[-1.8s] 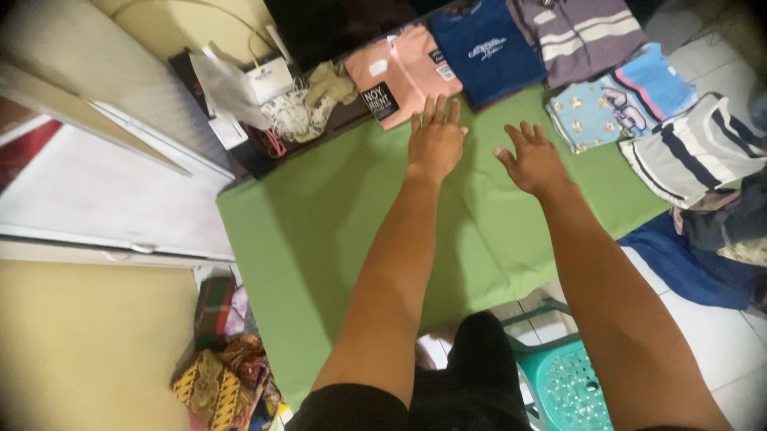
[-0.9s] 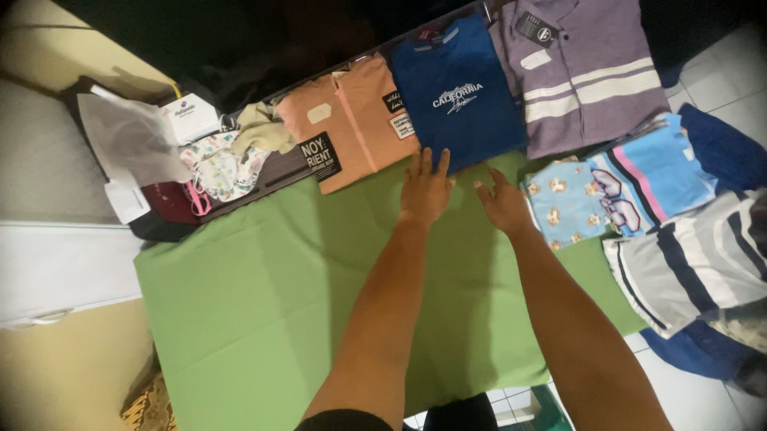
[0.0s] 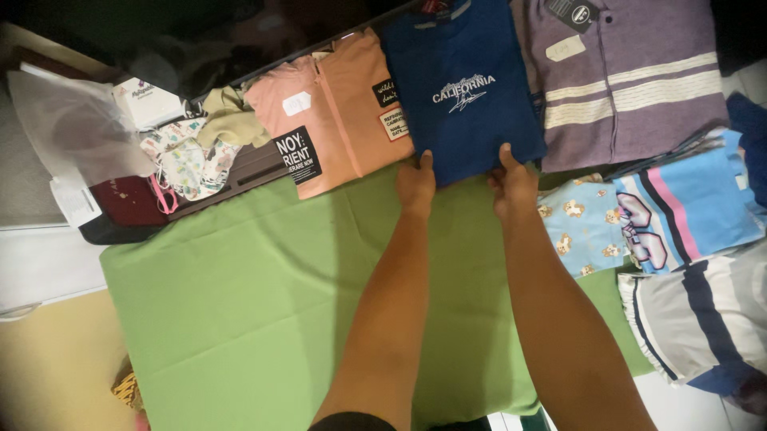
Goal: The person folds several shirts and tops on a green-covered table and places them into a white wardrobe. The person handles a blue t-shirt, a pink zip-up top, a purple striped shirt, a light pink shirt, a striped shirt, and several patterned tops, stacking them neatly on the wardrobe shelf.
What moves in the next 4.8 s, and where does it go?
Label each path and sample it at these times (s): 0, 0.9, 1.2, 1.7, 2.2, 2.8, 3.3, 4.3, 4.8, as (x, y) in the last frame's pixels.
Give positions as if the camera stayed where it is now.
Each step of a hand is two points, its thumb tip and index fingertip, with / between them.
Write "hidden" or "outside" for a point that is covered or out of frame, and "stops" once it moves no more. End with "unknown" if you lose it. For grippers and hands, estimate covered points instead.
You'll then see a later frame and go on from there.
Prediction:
folded stack with blue California t-shirt: (463, 93) (456, 104) (460, 105) (459, 124) (470, 158) (364, 351) outside outside outside
left hand: (428, 152)/(424, 163) (442, 165)/(432, 152) (432, 164)/(441, 155) (447, 153)/(456, 141) (456, 146)/(466, 132) (383, 190)/(394, 165) (155, 317)/(155, 280) outside outside
right hand: (502, 144)/(504, 150) (500, 140)/(512, 126) (499, 154)/(515, 129) (495, 175)/(513, 153) (499, 224)/(521, 198) (465, 362)/(495, 307) outside outside outside

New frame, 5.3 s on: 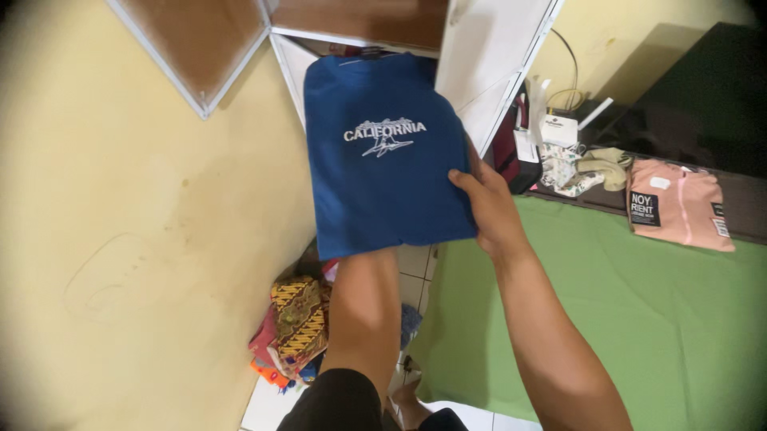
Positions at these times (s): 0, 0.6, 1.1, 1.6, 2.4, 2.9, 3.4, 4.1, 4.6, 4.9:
folded stack with blue California t-shirt: (387, 148) (460, 184) (451, 120) (400, 40) outside (359, 3) outside outside outside outside
left hand: (364, 119)/(381, 98) (422, 158)/(437, 142) (412, 112)/(427, 97) (377, 32)/(392, 20) outside outside outside (299, 2)/outside (353, 17)/outside (356, 21)/(334, 4)
right hand: (452, 175)/(453, 142) (533, 223)/(535, 187) (506, 149)/(525, 107) (438, 55)/(456, 22) (396, 13)/(400, 2) outside/(403, 8) outside outside (388, 1)/outside (400, 17)/(402, 13)

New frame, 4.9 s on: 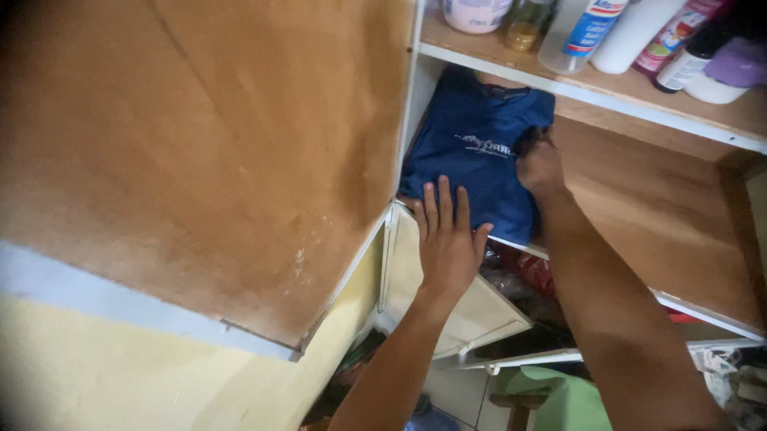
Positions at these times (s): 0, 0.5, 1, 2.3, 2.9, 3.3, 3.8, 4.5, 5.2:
folded stack with blue California t-shirt: (477, 151) (488, 139) stops
left hand: (491, 226)/(462, 191) (487, 236)/(464, 197) (563, 403)/(582, 361) outside outside outside outside outside outside
right hand: (520, 156)/(523, 148) (490, 173)/(509, 147) (572, 375)/(591, 331) outside outside outside outside outside outside

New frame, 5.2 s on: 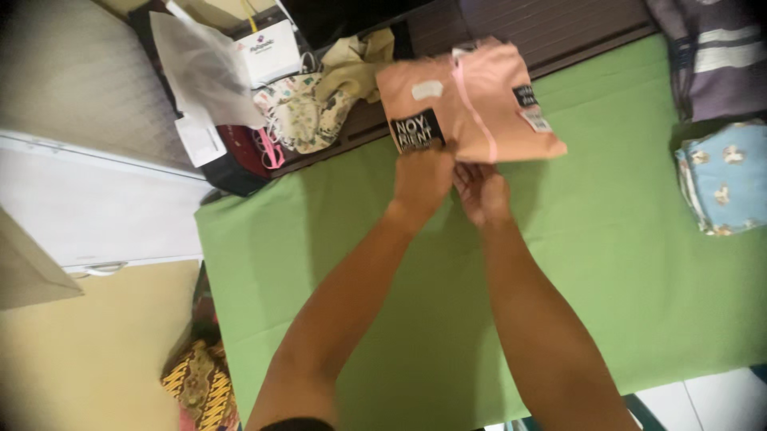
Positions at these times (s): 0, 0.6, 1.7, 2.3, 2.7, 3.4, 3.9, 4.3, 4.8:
folded pink zip-up top: (467, 104) (466, 208) (248, 426) outside outside outside outside outside outside
left hand: (446, 160)/(447, 152) (447, 266)/(441, 239) (202, 344)/(193, 314) outside outside outside outside outside outside
right hand: (482, 159)/(472, 149) (476, 174)/(448, 159) (393, 346)/(341, 313) outside/(172, 406) outside outside outside outside outside

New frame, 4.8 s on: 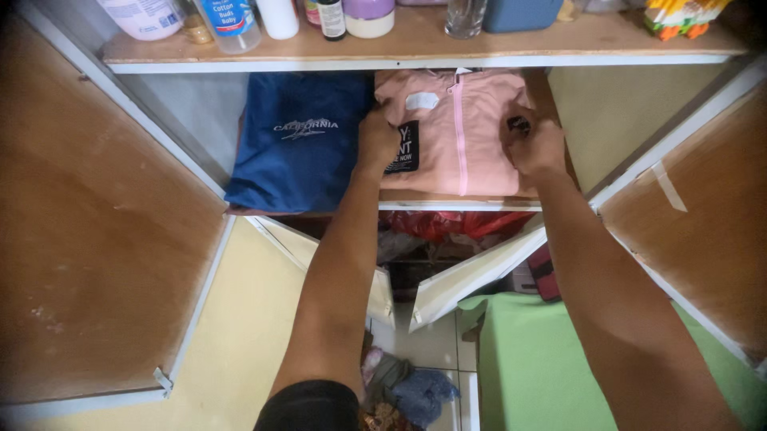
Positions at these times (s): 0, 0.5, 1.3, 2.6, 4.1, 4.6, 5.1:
left hand: (388, 126)/(391, 104) (441, 139)/(428, 120) (540, 290)/(539, 258) outside outside outside outside
right hand: (512, 131)/(512, 111) (476, 148)/(483, 127) (556, 314)/(557, 274) outside outside outside outside

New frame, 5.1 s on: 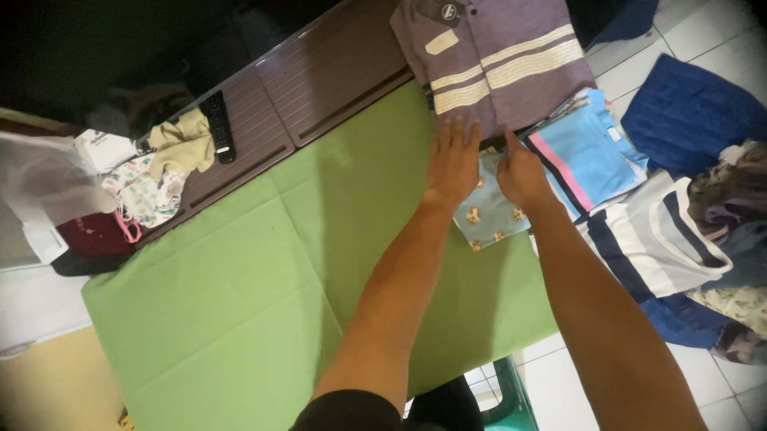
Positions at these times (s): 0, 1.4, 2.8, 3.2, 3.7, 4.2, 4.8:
folded stack with purple striped shirt: (494, 60) (491, 35) (443, 165) (403, 240) (344, 341) (287, 416) outside
left hand: (470, 159)/(476, 121) (479, 91)/(496, 67) (367, 203)/(373, 188) (400, 234)/(408, 223) (355, 305)/(364, 291) (318, 343)/(325, 326) (233, 350)/(244, 334)
right hand: (504, 159)/(509, 129) (498, 126)/(493, 116) (494, 121)/(463, 107) (473, 152)/(437, 141) (418, 229)/(383, 223) (341, 267)/(321, 263) (234, 399)/(249, 349)

